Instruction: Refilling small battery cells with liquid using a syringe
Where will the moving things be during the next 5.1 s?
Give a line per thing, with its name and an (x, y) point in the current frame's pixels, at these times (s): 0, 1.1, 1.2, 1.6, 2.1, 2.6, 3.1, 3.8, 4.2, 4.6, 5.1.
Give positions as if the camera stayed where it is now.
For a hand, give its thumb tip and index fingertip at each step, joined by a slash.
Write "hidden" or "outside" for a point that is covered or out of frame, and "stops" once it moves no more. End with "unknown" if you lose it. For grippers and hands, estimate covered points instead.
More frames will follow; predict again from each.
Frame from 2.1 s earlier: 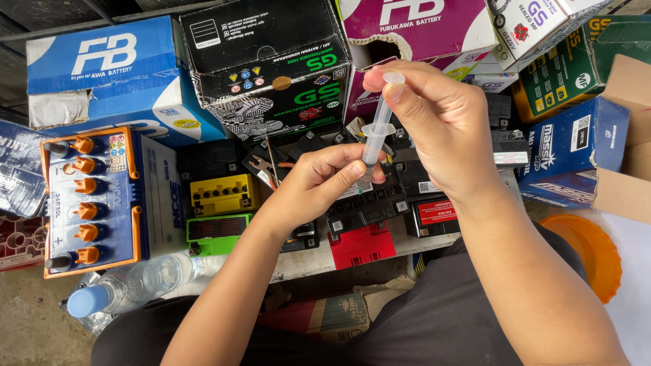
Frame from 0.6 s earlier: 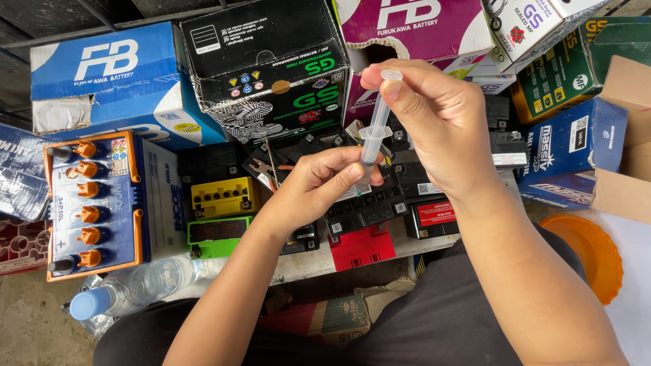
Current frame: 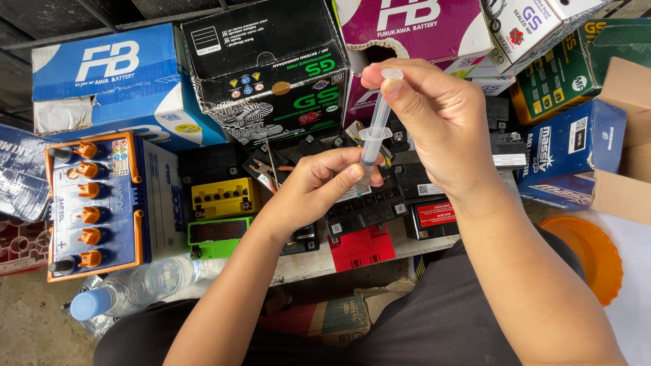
clear syringe with green needle hub: (373, 142) (373, 142) (373, 142) (372, 143) (372, 143) (372, 143) (372, 142) (376, 146) (485, 207) (583, 315) outside
left hand: (360, 172)/(377, 162) (359, 172)/(376, 161) (360, 172)/(377, 162) (358, 173)/(376, 162) (358, 173)/(375, 163) (358, 173)/(375, 163) (357, 173)/(375, 162) (357, 175)/(374, 159) (382, 196)/(395, 156) outside/(589, 311) outside
right hand: (386, 89)/(372, 74) (388, 84)/(374, 67) (390, 84)/(375, 68) (388, 83)/(374, 67) (390, 81)/(376, 63) (390, 77)/(375, 60) (390, 76)/(375, 58) (373, 158)/(360, 112) (434, 220)/(453, 182) (544, 319)/(589, 331) outside

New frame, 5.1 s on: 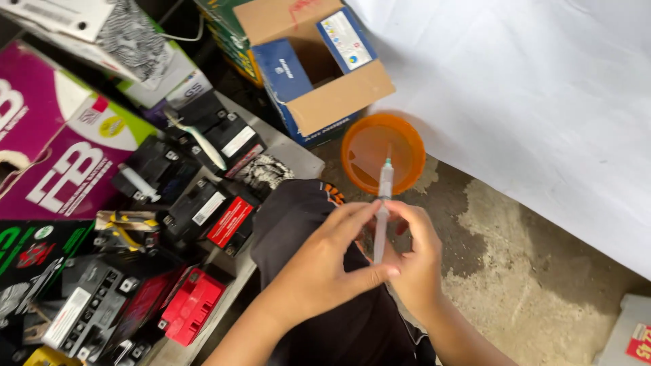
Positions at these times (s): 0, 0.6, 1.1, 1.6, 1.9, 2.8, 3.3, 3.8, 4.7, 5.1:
clear syringe with green needle hub: (384, 203) (397, 187) (391, 183) (385, 185) (389, 188) stops
left hand: (394, 274)/(379, 206) (412, 218)/(388, 183) (409, 187)/(389, 183) (410, 191)/(382, 184) (424, 196)/(384, 181) (409, 205)/(391, 181) (408, 204)/(391, 183) (405, 202)/(391, 184) (401, 201)/(393, 185) (399, 201)/(393, 186)
right hand: (372, 236)/(385, 207) (380, 229)/(395, 181) (376, 217)/(387, 182) (379, 215)/(385, 185) (383, 208)/(387, 182) (392, 204)/(393, 183) (392, 203)/(393, 185) stops

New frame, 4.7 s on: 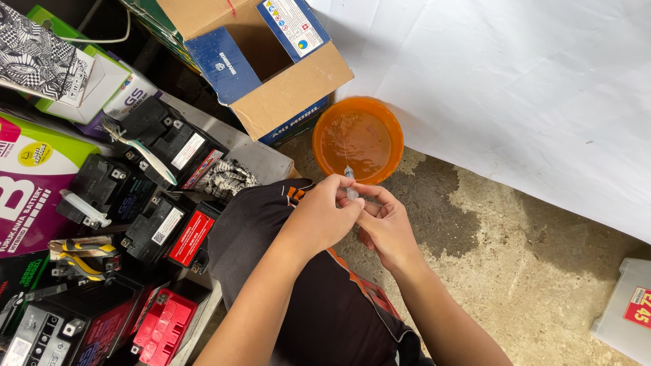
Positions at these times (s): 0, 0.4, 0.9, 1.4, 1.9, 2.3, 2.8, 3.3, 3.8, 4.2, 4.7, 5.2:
clear syringe with green needle hub: (351, 185) (351, 185) (351, 186) (349, 185) (348, 166) (183, 271) outside outside outside outside outside outside
left hand: (358, 204)/(352, 184) (356, 204)/(352, 186) (355, 204)/(352, 190) (357, 204)/(352, 190) (289, 279)/(285, 221) outside outside outside outside outside outside outside
right hand: (352, 202)/(354, 187) (351, 204)/(354, 189) (350, 205)/(354, 192) (347, 205)/(352, 191) (348, 199)/(365, 182) (228, 319)/(224, 301) outside outside outside outside outside outside

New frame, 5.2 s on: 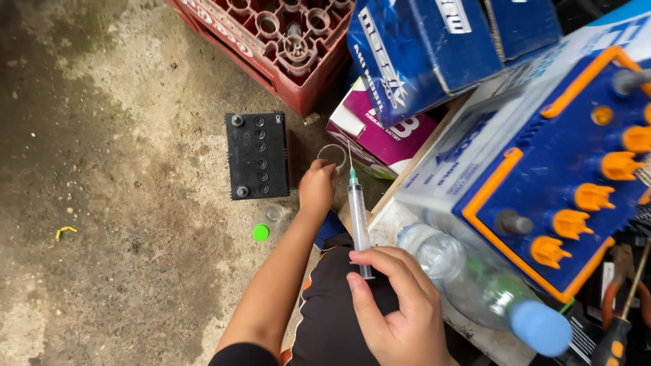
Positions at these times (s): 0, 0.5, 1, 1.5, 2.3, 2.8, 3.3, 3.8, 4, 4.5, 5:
clear syringe with green needle hub: (359, 224) (395, 335) outside outside outside outside outside outside outside outside outside
clear plastic cup: (335, 162) (325, 190) outside (593, 335) (486, 300) (482, 290) (471, 286) stops
left hand: (332, 174)/(333, 167) (306, 217)/(313, 194) outside (526, 348)/(583, 340) (465, 332)/(487, 315) (471, 324)/(493, 293) outside/(558, 357) outside outside outside outside
right hand: (353, 282)/(355, 258) outside outside outside outside outside outside outside outside outside outside

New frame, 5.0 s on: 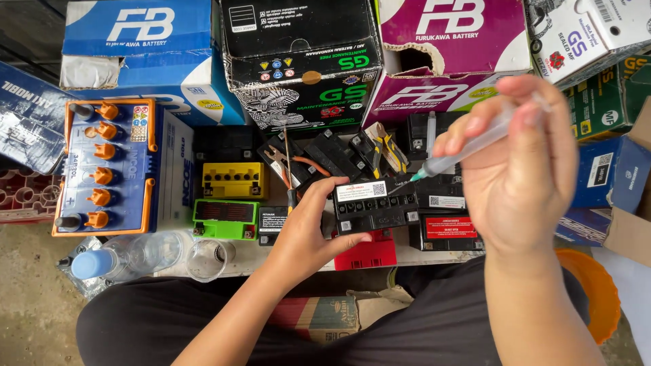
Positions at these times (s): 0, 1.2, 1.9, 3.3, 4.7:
clear syringe with green needle hub: (473, 140) (428, 170) (424, 177) (409, 186) (397, 172)
left hand: (367, 242)/(346, 181) (371, 240)/(350, 178) (373, 240)/(351, 178) (380, 196)/(394, 183) (379, 188)/(390, 175)
right hand: (531, 111)/(504, 86) (464, 157)/(444, 123) (449, 174)/(430, 139) (431, 188)/(417, 167) (416, 161)/(402, 143)

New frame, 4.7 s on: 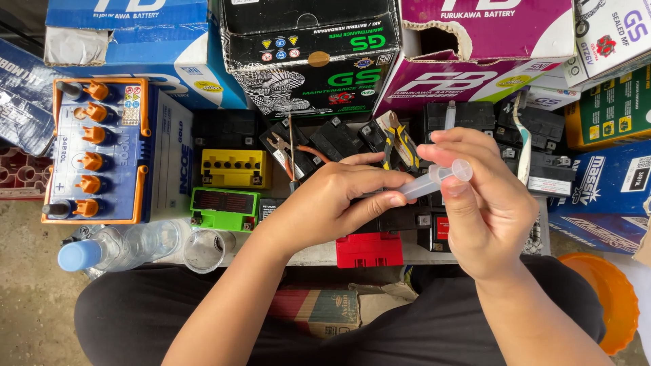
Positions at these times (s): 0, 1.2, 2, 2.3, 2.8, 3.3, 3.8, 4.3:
right hand: (442, 178)/(426, 155) (438, 160)/(422, 141) (435, 154)/(422, 136) (436, 154)/(423, 136) (438, 153)/(426, 135) (441, 153)/(429, 134) stops

